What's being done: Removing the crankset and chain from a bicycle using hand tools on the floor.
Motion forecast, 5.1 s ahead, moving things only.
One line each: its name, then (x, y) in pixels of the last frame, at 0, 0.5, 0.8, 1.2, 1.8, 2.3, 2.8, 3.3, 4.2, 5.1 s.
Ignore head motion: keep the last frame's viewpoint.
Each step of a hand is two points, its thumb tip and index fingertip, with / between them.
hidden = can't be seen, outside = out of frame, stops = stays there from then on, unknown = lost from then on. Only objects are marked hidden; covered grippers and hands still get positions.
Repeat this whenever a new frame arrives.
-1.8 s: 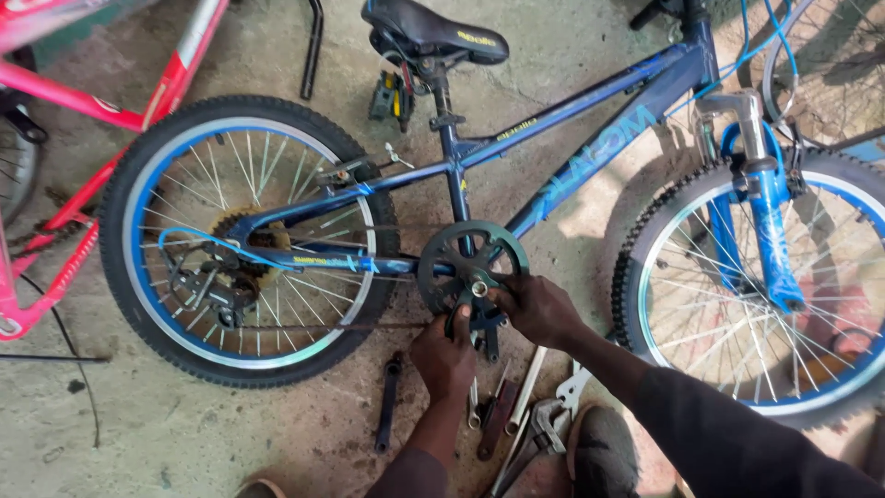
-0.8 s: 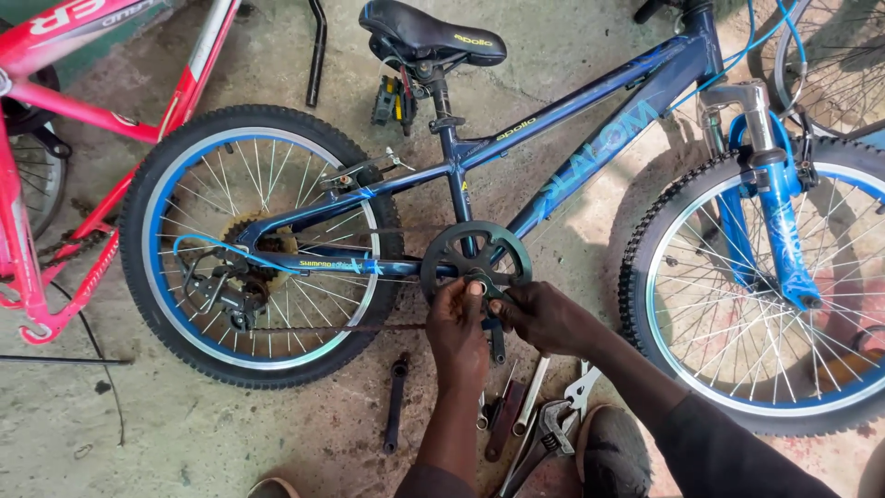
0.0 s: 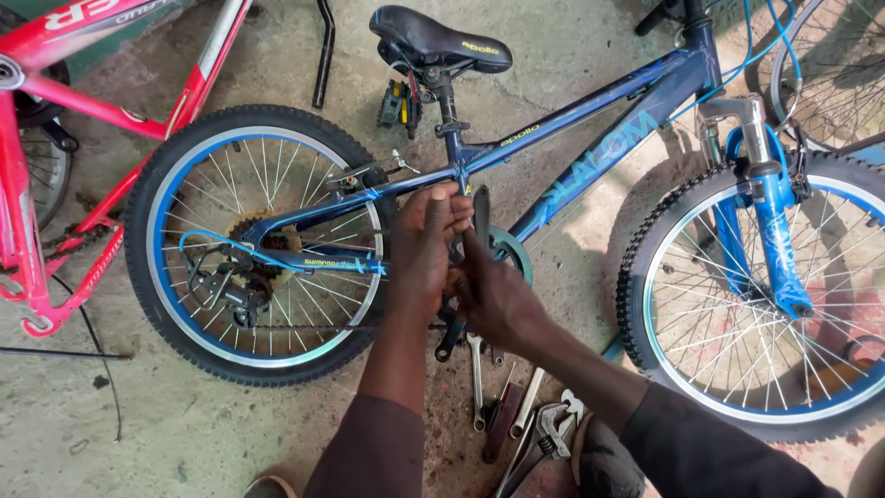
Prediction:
black-handled crank puller wrench: (480, 221) (481, 264) (507, 282) (482, 325) (495, 299) (489, 284) (483, 268) stops
left hand: (431, 197)/(447, 193) (466, 300)/(470, 281) (426, 298)/(434, 283) (421, 329)/(418, 330) (457, 307)/(447, 305) (483, 292)/(478, 283) (478, 280)/(476, 292) (498, 285)/(483, 280) (488, 281)/(488, 284) (478, 292)/(488, 283)
right hand: (452, 272)/(459, 235) (500, 249)/(472, 238) (522, 285)/(529, 276) (451, 384)/(463, 344) (493, 297)/(486, 271) (476, 287)/(495, 289) (481, 286)/(486, 289) (475, 290)/(479, 287) (478, 286)/(482, 281) (482, 291)/(489, 281)

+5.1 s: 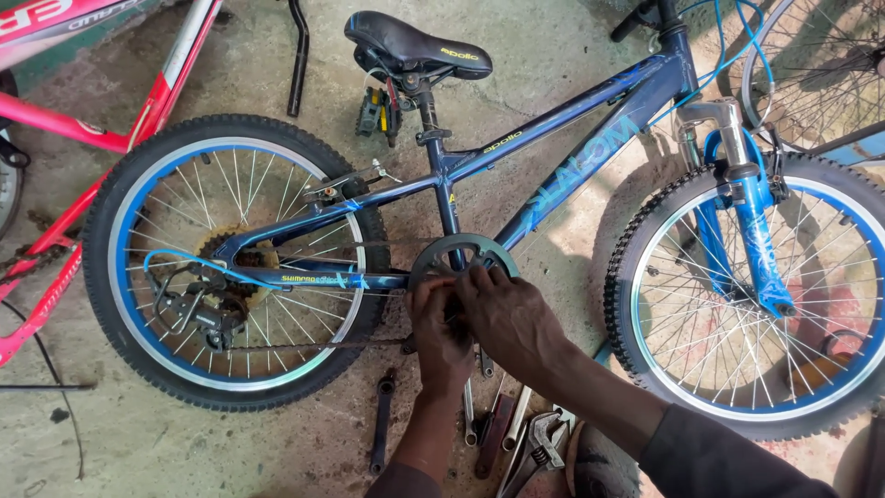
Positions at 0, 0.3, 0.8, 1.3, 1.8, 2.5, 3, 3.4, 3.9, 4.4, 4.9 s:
black-handled crank puller wrench: (473, 271) (470, 270) (478, 263) (474, 269) (476, 267) (476, 266) (474, 267) (475, 270) (475, 270) (483, 323) (494, 312)
left hand: (465, 302)/(475, 293) (473, 293)/(470, 290) (478, 298)/(475, 278) (452, 293)/(456, 279) (472, 297)/(473, 280) (474, 297)/(478, 285) (464, 301)/(471, 290) (466, 304)/(472, 290) (470, 298)/(470, 282) (469, 309)/(457, 301) (450, 298)/(460, 298)
right hand: (469, 301)/(476, 290) (474, 299)/(481, 299) (471, 297)/(477, 288) (474, 302)/(483, 303) (471, 298)/(479, 295) (474, 298)/(480, 296) (479, 302)/(488, 305) (466, 306)/(482, 292) (464, 298)/(477, 295) (486, 334)/(496, 348) (494, 310)/(494, 323)

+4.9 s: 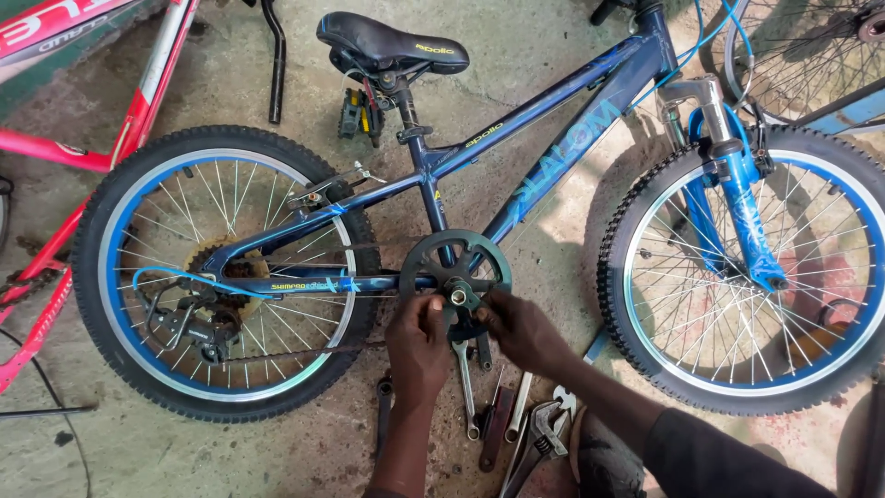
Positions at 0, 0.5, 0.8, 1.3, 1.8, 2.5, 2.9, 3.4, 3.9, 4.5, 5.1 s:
black-handled crank puller wrench: (480, 310) (476, 275) (485, 293) (467, 314) (471, 338) (478, 344) (486, 353) (460, 340) (484, 327) (488, 314) (483, 323)
left hand: (434, 299)/(444, 298) (452, 290)/(448, 282) (456, 297)/(455, 285) (450, 291)/(456, 277) (410, 330)/(425, 333) (377, 327)/(436, 342) (367, 331)/(428, 333) (393, 315)/(439, 332) (386, 322)/(430, 335) (402, 317)/(440, 335) (418, 319)/(420, 318)
right hand: (480, 308)/(481, 321) (475, 291)/(480, 266) (483, 308)/(506, 310) (462, 316)/(463, 347) (461, 319)/(442, 359) (470, 308)/(419, 357) (501, 311)/(430, 340) (479, 323)/(441, 342) (477, 319)/(488, 338) (490, 313)/(499, 342) (480, 311)/(486, 349)

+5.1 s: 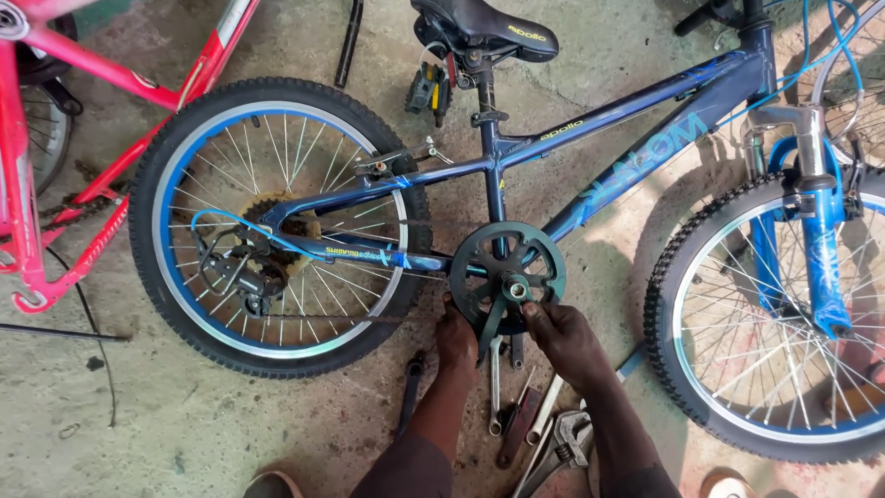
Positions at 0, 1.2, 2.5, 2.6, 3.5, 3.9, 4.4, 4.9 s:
black-handled crank puller wrench: (532, 313) (506, 328) (539, 317) (541, 315) (546, 302) (529, 309) (511, 325) (506, 329)
left hand: (458, 300)/(456, 299) (445, 296)/(474, 325) (448, 300)/(478, 319) (449, 300)/(478, 321) (480, 297)/(485, 318) (475, 304)/(470, 304) (460, 315)/(479, 314) (467, 324)/(481, 332)
right hand: (531, 300)/(532, 339) (535, 309)/(482, 309) (536, 318)/(548, 342) (536, 318)/(553, 337) (543, 318)/(555, 335) (518, 311)/(521, 332) (510, 343)/(495, 351) (489, 357)/(492, 393)

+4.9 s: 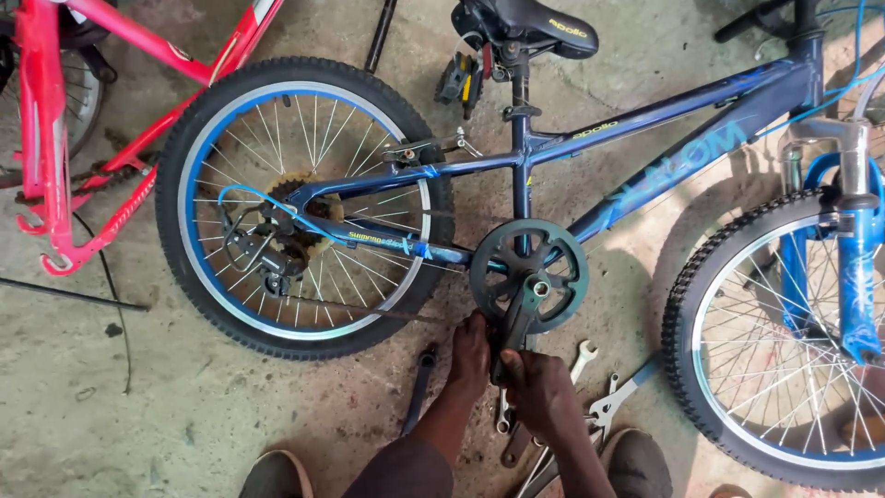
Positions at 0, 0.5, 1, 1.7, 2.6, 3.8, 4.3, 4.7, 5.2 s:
black-handled crank puller wrench: (520, 326) (505, 290) (499, 215) (535, 321) (565, 281) (547, 315) (504, 299) (470, 266) (583, 265)
left hand: (477, 320)/(492, 329) (473, 310)/(487, 327) (481, 314)/(500, 326) (486, 317)/(509, 332) (484, 317)/(505, 331) (485, 317)/(504, 327) (499, 324)/(513, 327) (489, 325)/(509, 335) (472, 336)/(477, 332)
right hand: (501, 352)/(501, 389) (475, 280)/(433, 298) (451, 230)/(444, 214) (534, 315)/(557, 315) (551, 291)/(560, 290) (542, 328)/(539, 328) (407, 340)/(410, 327) (492, 273)/(494, 261) (590, 249)/(566, 263)

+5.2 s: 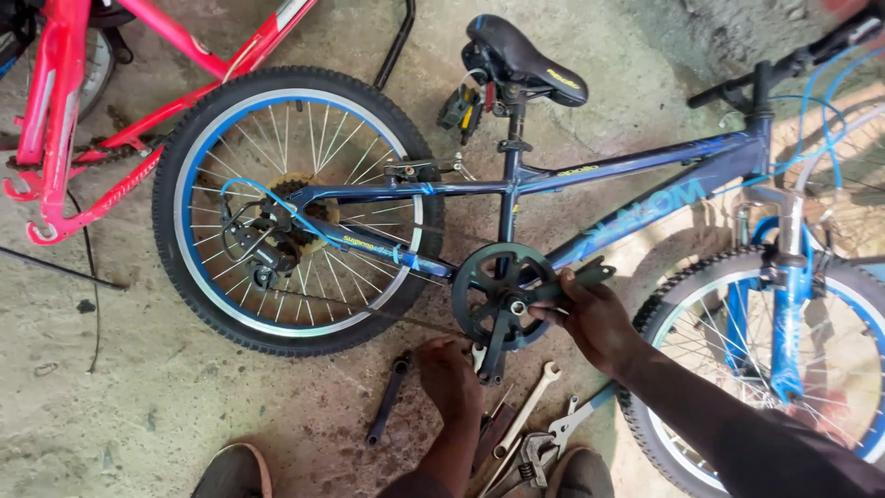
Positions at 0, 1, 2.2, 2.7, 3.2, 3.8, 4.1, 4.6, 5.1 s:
black-handled crank puller wrench: (561, 288) (501, 338) (465, 272) (483, 253) (513, 251) (526, 330) (504, 330) (537, 288) (490, 235)
left hand: (451, 348)/(456, 345) (514, 308)/(506, 296) (506, 304)/(489, 287) (508, 296)/(496, 280) (514, 284)/(507, 271) (504, 286)/(510, 274) (500, 296)/(512, 290) (508, 287)/(519, 278) (538, 317)/(523, 329)
right hand: (570, 273)/(546, 285) (476, 380)/(455, 361) (547, 268)/(513, 270) (528, 315)/(521, 308) (562, 302)/(557, 295) (523, 342)/(515, 353) (504, 369)/(501, 368) (525, 316)/(543, 291) (485, 286)/(490, 288)

